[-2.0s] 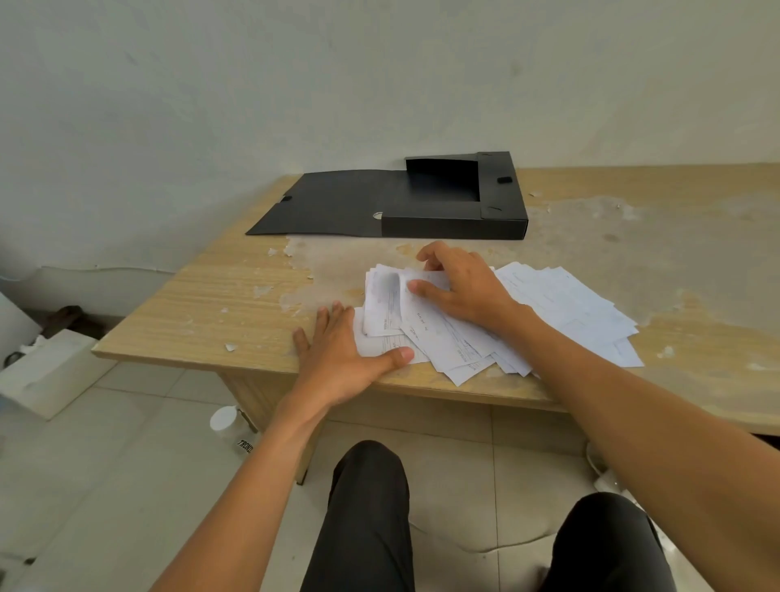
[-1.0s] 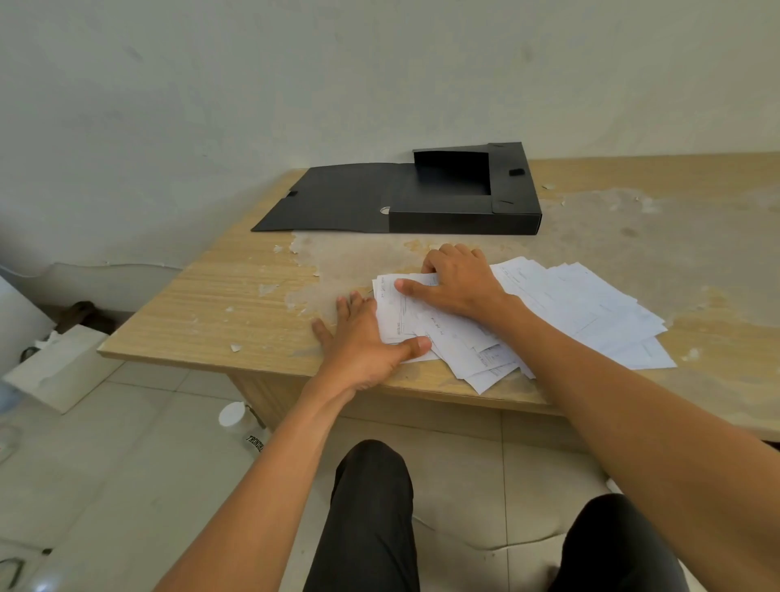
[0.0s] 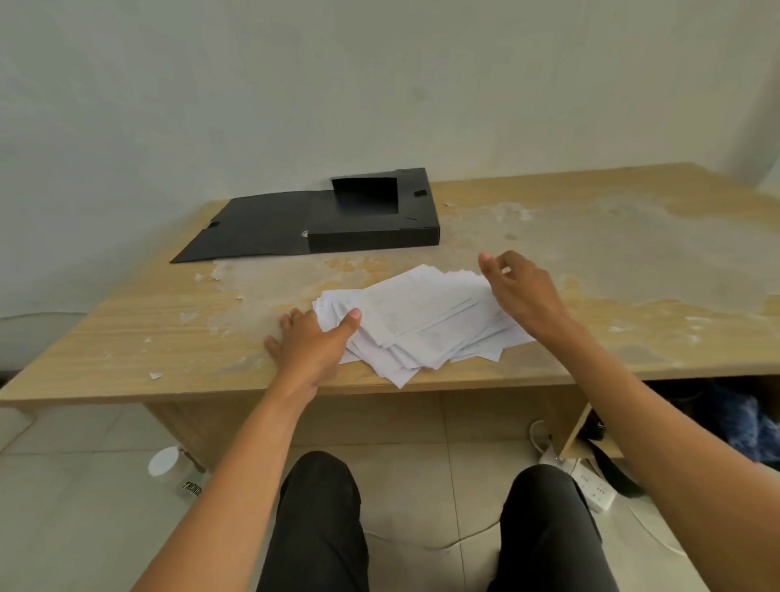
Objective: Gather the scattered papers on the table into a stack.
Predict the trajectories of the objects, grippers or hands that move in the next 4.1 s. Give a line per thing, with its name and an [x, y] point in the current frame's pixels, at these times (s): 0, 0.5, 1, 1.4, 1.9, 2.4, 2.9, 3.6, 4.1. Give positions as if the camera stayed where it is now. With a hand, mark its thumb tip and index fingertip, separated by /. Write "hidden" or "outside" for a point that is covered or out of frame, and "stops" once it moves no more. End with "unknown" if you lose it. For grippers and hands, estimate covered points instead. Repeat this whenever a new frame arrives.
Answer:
stack of white papers: [420, 320] [417, 322] [432, 338] [425, 333] stops
left hand: [353, 310]/[321, 304] [368, 321]/[340, 311] [392, 343]/[355, 312] [415, 395]/[350, 304] [393, 378]/[361, 322] [392, 370]/[364, 325] [393, 366]/[365, 323] [398, 370]/[364, 326] [404, 376]/[366, 326]
right hand: [479, 256]/[490, 268] [499, 275]/[515, 286] [531, 294]/[536, 299] [495, 331]/[522, 314] [488, 345]/[511, 348] [503, 360]/[514, 361] [458, 398]/[471, 384] [452, 401]/[480, 368] [428, 405]/[455, 371]

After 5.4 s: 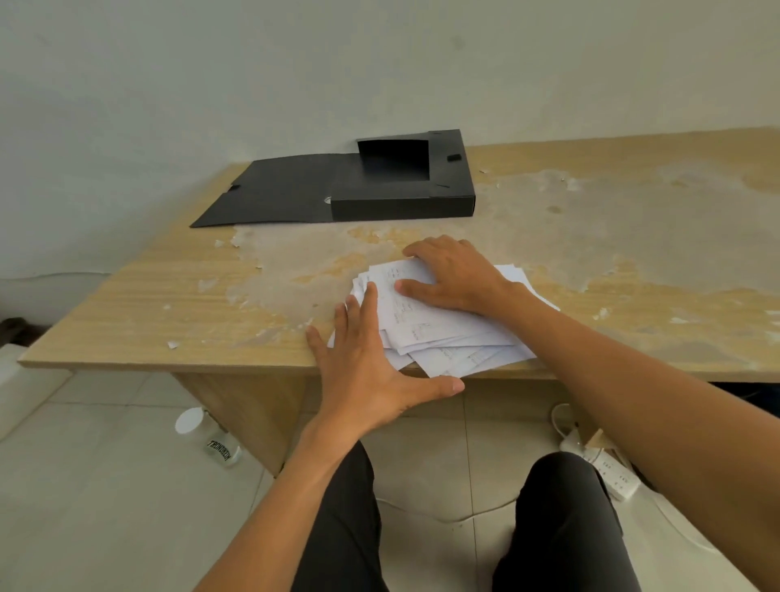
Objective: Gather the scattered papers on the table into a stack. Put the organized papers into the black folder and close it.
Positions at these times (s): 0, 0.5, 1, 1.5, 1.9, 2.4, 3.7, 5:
stack of white papers: [445, 317] [451, 320] [440, 326] [437, 333] [439, 354] [434, 357] [446, 190] [445, 234]
left hand: [460, 381]/[368, 275] [438, 360]/[369, 286] [457, 377]/[446, 379] [468, 366]/[449, 350] [433, 359]/[408, 339] [436, 353]/[407, 333] [422, 221]/[413, 174] [442, 193]/[408, 135]
right hand: [396, 280]/[403, 249] [414, 289]/[422, 253] [408, 290]/[427, 259] [405, 290]/[431, 266] [396, 306]/[432, 289] [393, 310]/[432, 302] [471, 202]/[494, 173] [457, 213]/[490, 161]

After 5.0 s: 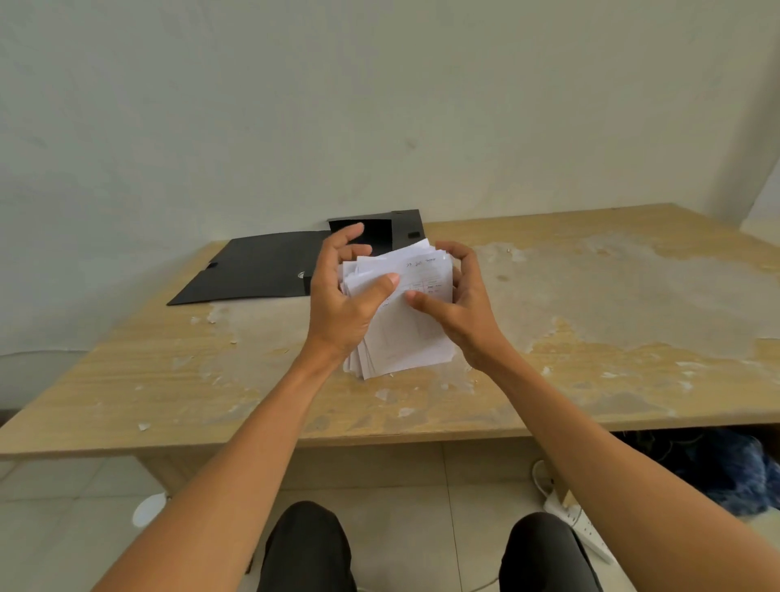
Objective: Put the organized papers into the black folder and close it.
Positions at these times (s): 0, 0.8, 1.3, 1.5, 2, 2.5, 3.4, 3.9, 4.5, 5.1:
stack of white papers: [400, 310] [402, 312] [411, 318] [407, 316] [404, 314] [404, 313] [396, 291] [404, 319] stops
left hand: [395, 276]/[363, 232] [390, 277]/[345, 232] [370, 260]/[354, 252] [360, 267]/[372, 284] [381, 259]/[358, 236] [394, 291]/[378, 280] [371, 280]/[374, 276] [382, 297]/[354, 256] [383, 312]/[373, 304] [381, 316]/[371, 298]
right hand: [408, 292]/[434, 249] [415, 287]/[439, 236] [421, 285]/[451, 242] [412, 307]/[423, 284] [411, 288]/[439, 238] [411, 311]/[422, 279] [421, 275]/[430, 250] [426, 292]/[436, 255] [427, 317]/[444, 287] [430, 316]/[436, 294]

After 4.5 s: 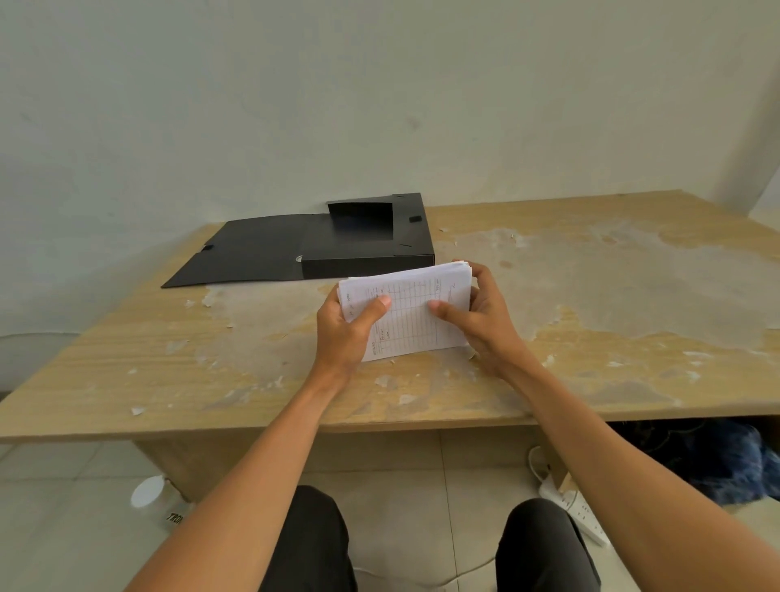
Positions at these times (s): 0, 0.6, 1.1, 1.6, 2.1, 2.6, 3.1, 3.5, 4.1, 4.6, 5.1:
stack of white papers: [407, 310] [406, 307] [405, 312] [366, 258] [345, 216] [352, 217] [380, 226] [383, 231] stops
black box folder: [324, 242] [324, 242] [324, 242] [324, 242] [324, 242] [348, 192] [364, 196] [365, 195] [328, 199] [251, 218] [205, 226]
left hand: [384, 297]/[374, 289] [382, 302]/[371, 283] [371, 278]/[362, 263] [368, 267]/[366, 254] [332, 214]/[335, 203] [344, 218]/[340, 218] [387, 223]/[372, 224] [374, 226]/[371, 227] [319, 210]/[318, 216] [191, 267]/[152, 289] [198, 272]/[156, 287]
right hand: [430, 303]/[447, 273] [432, 303]/[439, 280] [434, 290]/[450, 285] [391, 274]/[403, 260] [376, 223]/[379, 225] [389, 253]/[401, 246] [385, 255]/[401, 241] [385, 255]/[401, 242] [386, 255]/[402, 241] [380, 257]/[407, 247] [378, 258]/[407, 248]

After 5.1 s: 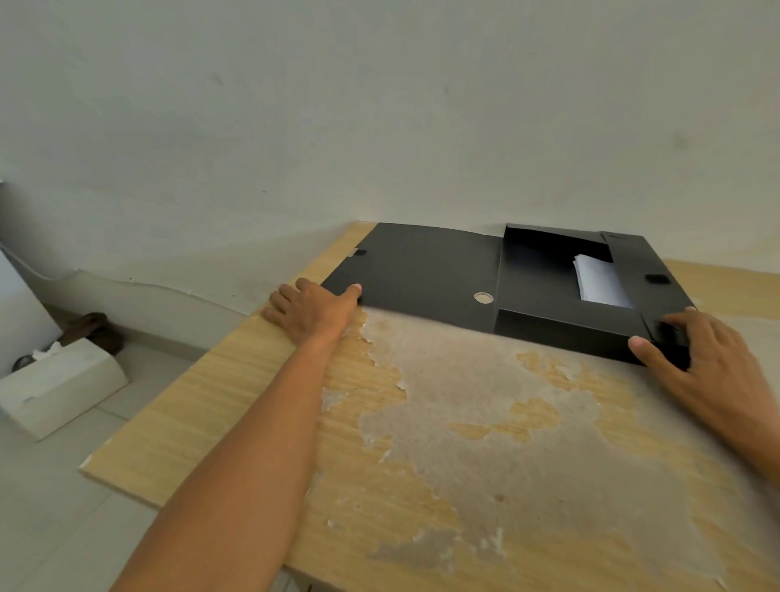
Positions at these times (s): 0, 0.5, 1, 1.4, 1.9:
black box folder: [518, 287] [523, 281] [599, 268] [683, 270] [654, 285]
left hand: [355, 286]/[304, 292] [342, 263]/[309, 250] [477, 221]/[463, 189] [594, 324]/[604, 292] [611, 334]/[607, 320]
right hand: [635, 339]/[665, 328] [628, 335]/[664, 325] [651, 328]/[700, 303] [735, 306]/[751, 284] [678, 302]/[675, 303]

